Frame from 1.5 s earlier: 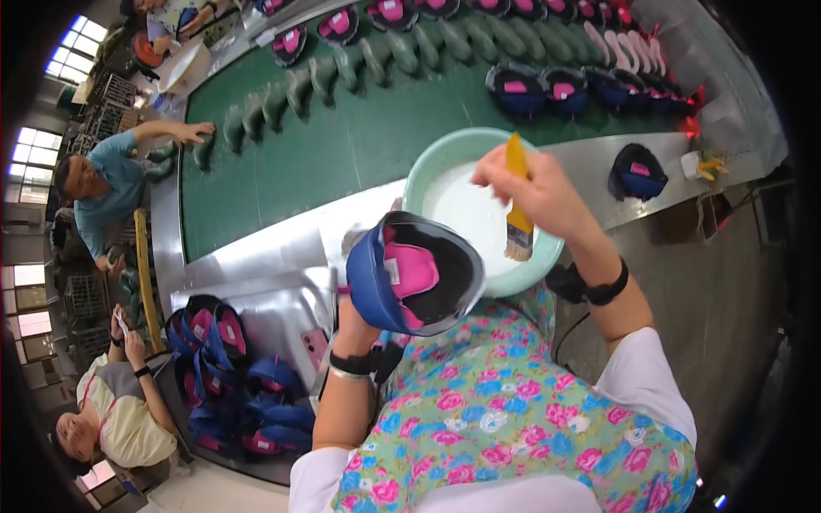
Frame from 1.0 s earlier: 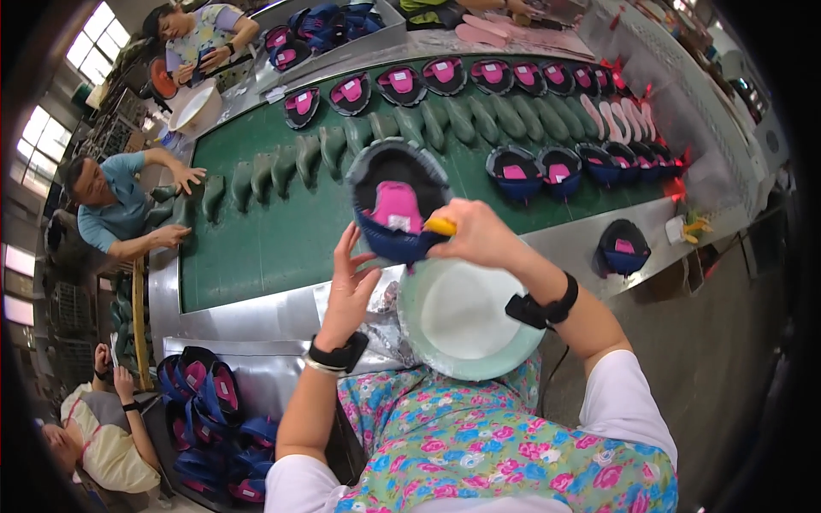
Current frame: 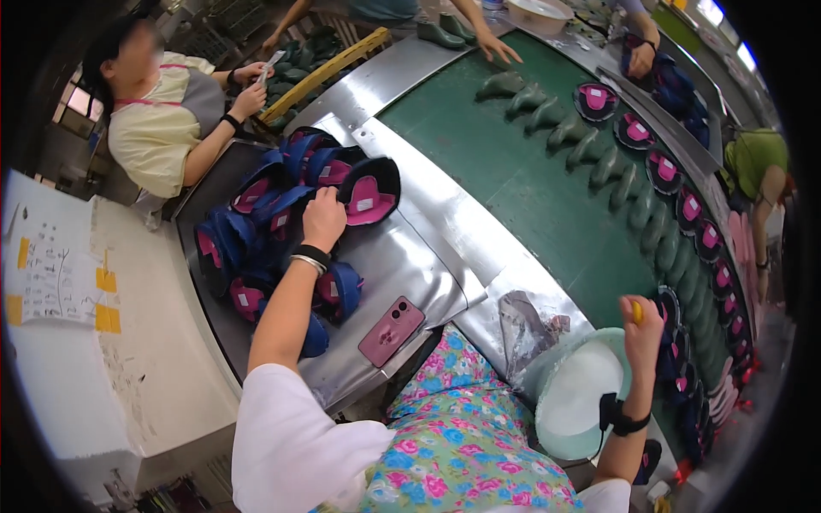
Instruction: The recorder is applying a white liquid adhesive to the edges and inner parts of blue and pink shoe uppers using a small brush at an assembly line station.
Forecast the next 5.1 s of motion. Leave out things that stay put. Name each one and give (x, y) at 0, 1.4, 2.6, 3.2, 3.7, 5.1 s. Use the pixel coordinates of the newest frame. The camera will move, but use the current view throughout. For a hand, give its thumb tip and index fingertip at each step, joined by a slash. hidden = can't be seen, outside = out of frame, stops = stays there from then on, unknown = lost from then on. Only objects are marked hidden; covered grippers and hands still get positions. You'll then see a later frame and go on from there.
yellow-handled brush: (636, 312) (621, 420) (606, 405) (629, 411) (625, 380) (592, 345)
blue and pink shoe upper: (367, 192) (469, 407) (514, 350) (518, 322) (486, 366) (664, 328)
blue and pink shoe upper: hidden (416, 241) (416, 241) (416, 241) (416, 241) (544, 265)
left hand: (337, 204)/(335, 192) (492, 427)/(541, 368) (544, 374)/(562, 345) (544, 351)/(553, 323) (533, 373)/(532, 375) (531, 318)/(550, 310)
right hand: (626, 302)/(630, 300) (640, 409)/(632, 407) (610, 403)/(605, 406) (630, 410)/(627, 410) (610, 392)/(617, 384) (561, 342)/(578, 308)

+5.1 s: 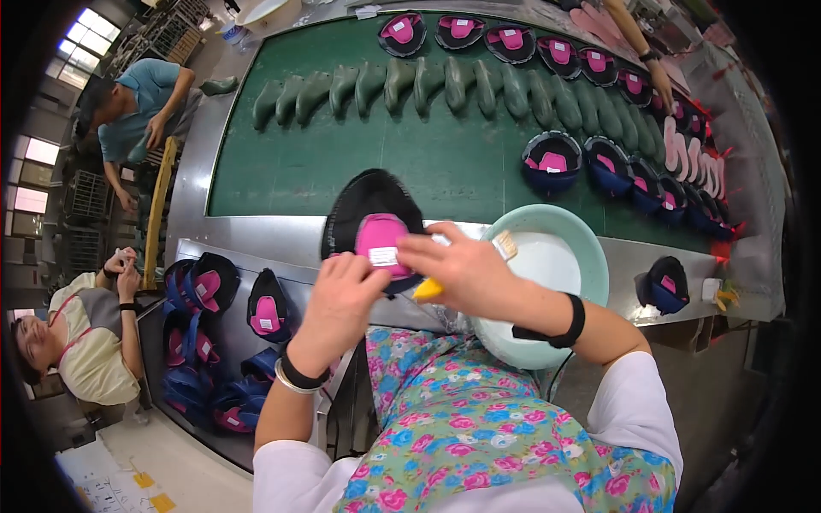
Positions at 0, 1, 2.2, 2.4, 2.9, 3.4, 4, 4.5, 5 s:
yellow-handled brush: (462, 269) (529, 329) (545, 298) (547, 330) (576, 288) (508, 283) (478, 254) (562, 179) (450, 280)
blue and pink shoe upper: (375, 233) (380, 336) (442, 314) (442, 301) (431, 297) (457, 332) (418, 242) (532, 163) (547, 165)
blue and pink shoe upper: (268, 308) (268, 308) (268, 308) (268, 308) (268, 308) (268, 308) (268, 308) (272, 312) (382, 223)
left hand: (379, 297)/(384, 280) (370, 348)/(357, 317) (426, 330)/(422, 299) (427, 320)/(422, 291) (409, 303)/(410, 280) (438, 316)/(443, 336) (388, 277)/(368, 231) (257, 321)/(259, 326) (338, 239)/(343, 229)
right hand: (431, 290)/(410, 256) (505, 333)/(497, 317) (539, 298)/(543, 298) (540, 330)/(546, 330) (573, 289)/(575, 283) (507, 289)/(507, 280) (453, 299)/(457, 262) (546, 189)/(543, 175) (409, 303)/(397, 270)

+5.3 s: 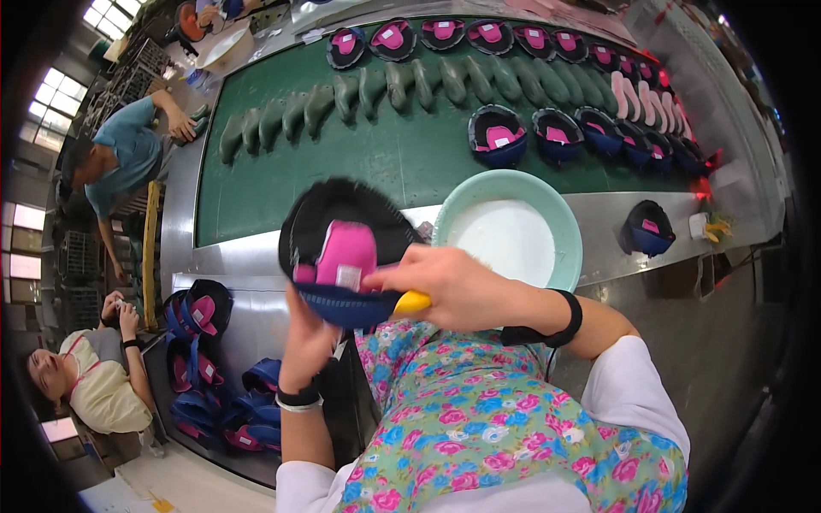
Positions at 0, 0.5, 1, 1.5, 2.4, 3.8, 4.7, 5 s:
yellow-handled brush: (414, 301) (523, 265) (530, 253) (507, 253) (494, 246) (513, 152) (405, 330) (511, 272)
blue and pink shoe upper: (349, 253) (410, 371) (402, 335) (436, 301) (392, 298) (479, 137) (500, 142) (500, 142)
blue and pink shoe upper: (205, 308) (205, 308) (205, 308) (205, 308) (205, 308) (235, 292) (356, 284) (413, 378)
left hand: (337, 311)/(312, 269) (396, 370)/(390, 340) (370, 368)/(368, 328) (405, 316)/(399, 288) (366, 293)/(390, 281) (212, 276)/(208, 277) (358, 333)/(338, 276) (403, 404)/(398, 361)
right hand: (403, 316)/(379, 287) (515, 244)/(512, 244) (525, 261)/(528, 250) (504, 253)/(508, 250) (494, 245)/(494, 230) (497, 162)/(494, 153) (399, 349)/(375, 316) (492, 253)/(489, 257)

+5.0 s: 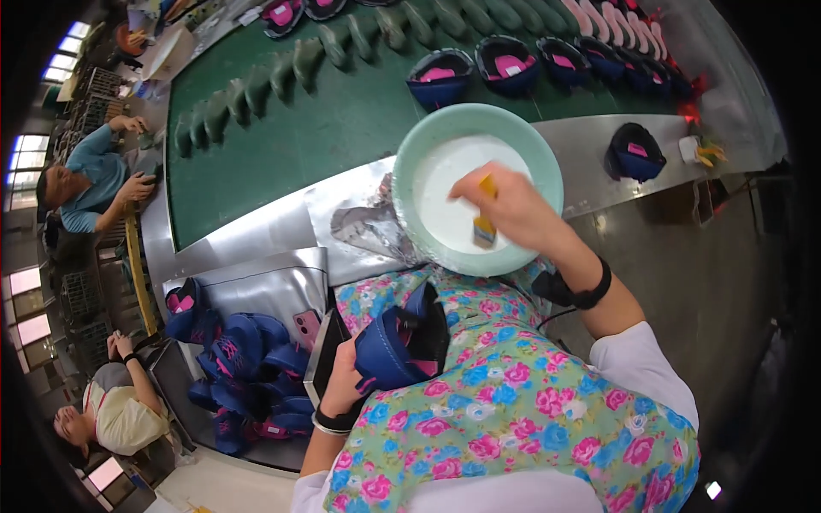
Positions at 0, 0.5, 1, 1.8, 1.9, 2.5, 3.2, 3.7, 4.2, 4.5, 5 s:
yellow-handled brush: (486, 212) (505, 185) (491, 206) (416, 233) (386, 243) (500, 167) (456, 84) (294, 205) (372, 273) (451, 239) (505, 200)
blue and pink shoe upper: (402, 340) (408, 267) (404, 251) (383, 259) (400, 273) (378, 247) (422, 80) (436, 77) stops
blue and pink shoe upper: (183, 308) (183, 308) (183, 308) (183, 308) (183, 308) (183, 308) (195, 307) (195, 291) (311, 239) (367, 263) (421, 314)
left hand: (394, 370)/(383, 325) (387, 283)/(377, 258) (383, 266)/(370, 240) (350, 253)/(379, 243) (366, 253)/(393, 248) (384, 252)/(348, 211) (204, 315)/(181, 333) (181, 313)/(167, 295) (334, 301)/(283, 240) (365, 308)/(323, 262) (401, 326)/(392, 292)
right hand: (460, 194)/(460, 199) (506, 190)/(507, 175) (485, 203)/(497, 204) (423, 244)/(411, 227) (397, 256)/(382, 240) (452, 178)/(444, 178) (441, 100)/(439, 86) (283, 225)/(244, 214) (371, 308)/(326, 274) (433, 253)/(416, 231) (501, 204)/(504, 194)

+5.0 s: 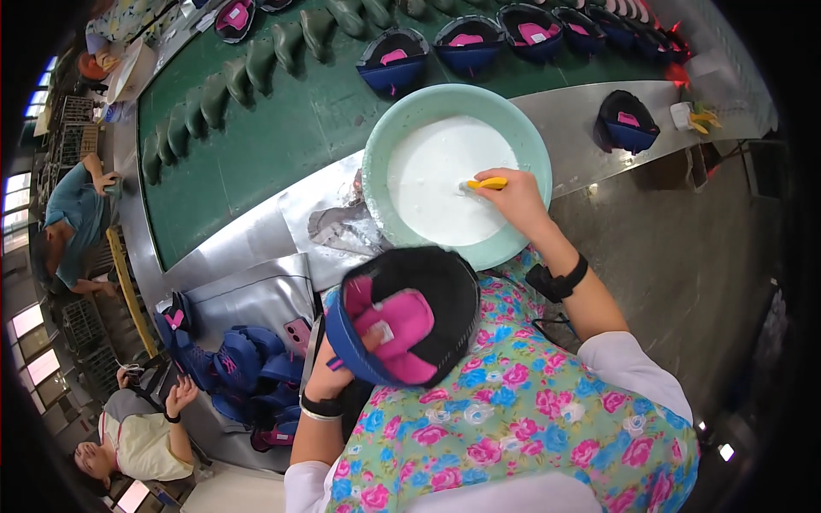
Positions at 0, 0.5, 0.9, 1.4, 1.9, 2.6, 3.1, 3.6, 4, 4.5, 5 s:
yellow-handled brush: (482, 185) (462, 175) (476, 227) (458, 178) (443, 180) (347, 95) (292, 133) (326, 275) (458, 178) (489, 172) (457, 192)
blue and pink shoe upper: (403, 317) (406, 252) (371, 231) (352, 252) (404, 280) (318, 105) (377, 68) stops
blue and pink shoe upper: (174, 315) (174, 315) (174, 315) (174, 315) (174, 315) (174, 316) (140, 297) (270, 252) (381, 317) (384, 281) (383, 266)
left hand: (382, 333)/(371, 297) (384, 281)/(369, 246) (352, 256)/(332, 234) (330, 264)/(338, 248) (371, 264)/(386, 251) (184, 332)/(164, 335) (142, 337)/(144, 325) (290, 298)/(230, 245) (356, 333)/(335, 299) (367, 295)/(351, 262) (363, 278)/(348, 246)
right hand: (479, 189)/(481, 178) (465, 185)/(463, 174) (460, 230)/(474, 232) (451, 190)/(453, 178) (432, 171)/(447, 171) (346, 124)/(345, 103) (290, 170)/(268, 130) (328, 323)/(294, 275) (423, 170)/(431, 164) (483, 180)/(484, 169) (446, 195)/(457, 191)

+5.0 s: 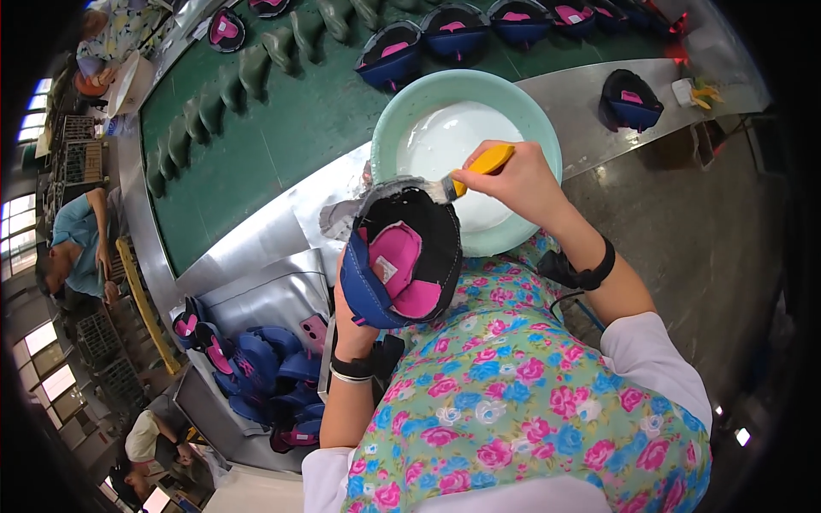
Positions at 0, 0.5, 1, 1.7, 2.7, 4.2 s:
yellow-handled brush: (471, 173) (467, 241) (381, 241) (425, 176) (303, 164) (490, 160)
blue and pink shoe upper: (400, 254) (376, 234) (402, 274) (395, 184) (366, 67) (366, 67)
blue and pink shoe upper: (217, 354) (217, 354) (217, 354) (217, 354) (224, 290) (414, 271)
left hand: (381, 267)/(364, 237) (365, 260)/(328, 226) (369, 269)/(381, 251) (362, 243)/(304, 204) (206, 326)/(191, 307) (397, 299)/(387, 270)
right hand: (460, 176)/(471, 173) (455, 250)/(470, 239) (388, 252)/(374, 233) (396, 216)/(382, 193) (303, 209)/(278, 171) (491, 171)/(488, 151)

